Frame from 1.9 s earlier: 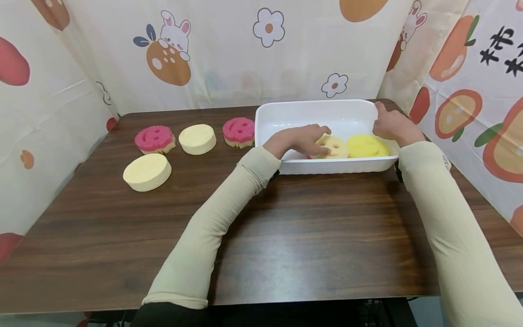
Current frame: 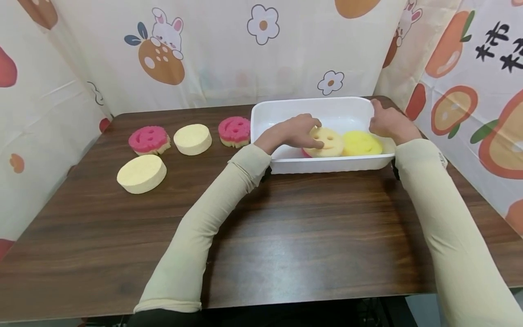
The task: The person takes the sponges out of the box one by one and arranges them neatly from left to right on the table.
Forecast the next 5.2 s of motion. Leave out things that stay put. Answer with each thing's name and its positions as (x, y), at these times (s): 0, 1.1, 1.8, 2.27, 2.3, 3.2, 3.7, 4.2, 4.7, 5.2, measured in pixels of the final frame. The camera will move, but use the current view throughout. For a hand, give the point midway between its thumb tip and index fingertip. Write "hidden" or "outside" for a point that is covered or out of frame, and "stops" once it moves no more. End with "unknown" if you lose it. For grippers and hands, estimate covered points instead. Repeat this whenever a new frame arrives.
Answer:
cream and pink smiley sponge: (324, 143) (316, 139) (308, 138) (303, 136) (303, 135) (295, 131) (289, 129) (278, 126) (268, 128) (256, 131)
left hand: (322, 136) (314, 132) (305, 129) (301, 128) (301, 127) (292, 121) (285, 119) (275, 117) (263, 119) (252, 121)

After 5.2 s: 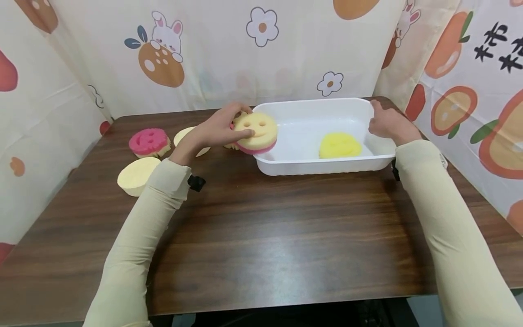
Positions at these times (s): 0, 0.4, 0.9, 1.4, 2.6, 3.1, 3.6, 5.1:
cream and pink smiley sponge: (256, 133) (249, 135) (241, 139) (233, 141) (213, 155) (206, 162) (200, 167) (201, 166)
left hand: (251, 123) (245, 125) (236, 129) (228, 131) (206, 146) (199, 153) (194, 158) (196, 157)

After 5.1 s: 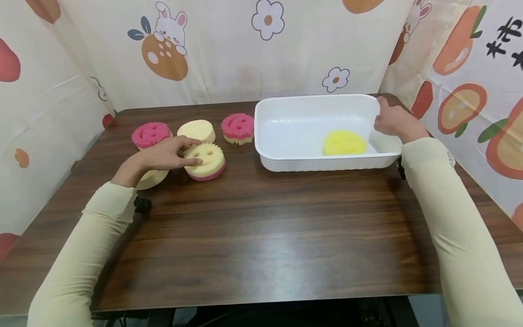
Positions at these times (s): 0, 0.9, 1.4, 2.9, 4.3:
left hand: (199, 152) (193, 146) (192, 127) (237, 109) (282, 109)

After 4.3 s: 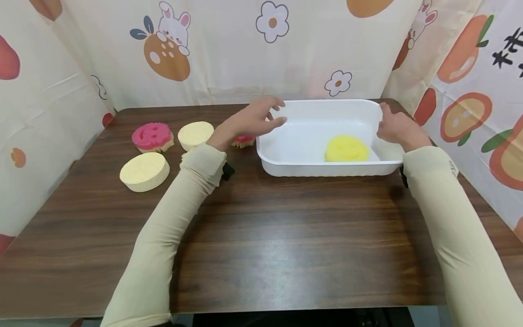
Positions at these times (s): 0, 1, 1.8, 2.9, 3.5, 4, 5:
left hand: (285, 113) (317, 116) (334, 120) (340, 127) (347, 133) (347, 136) (344, 140)

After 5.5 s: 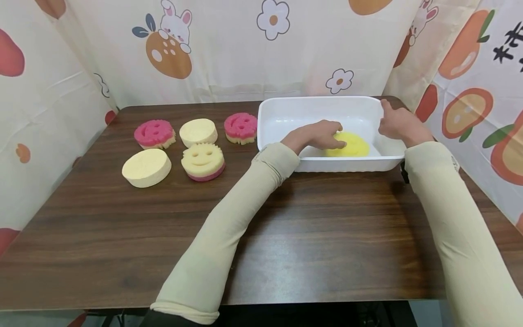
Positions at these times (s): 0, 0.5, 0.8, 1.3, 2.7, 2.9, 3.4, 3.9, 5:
bright yellow smiley sponge: (347, 145) (349, 144) (349, 144) (351, 144) (352, 143) (349, 142) (346, 141) (337, 136) (308, 123)
left hand: (345, 136) (347, 137) (347, 137) (351, 137) (351, 132) (350, 130) (345, 128) (334, 122) (305, 106)

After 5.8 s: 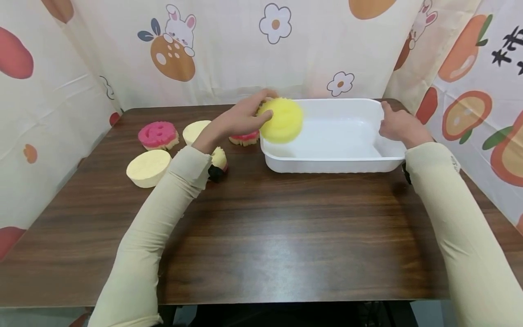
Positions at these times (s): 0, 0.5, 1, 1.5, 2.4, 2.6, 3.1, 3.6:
bright yellow smiley sponge: (280, 120) (265, 122) (250, 126) (241, 133) (239, 144) stops
left hand: (276, 104) (260, 105) (245, 110) (236, 118) (235, 130) (237, 131) stops

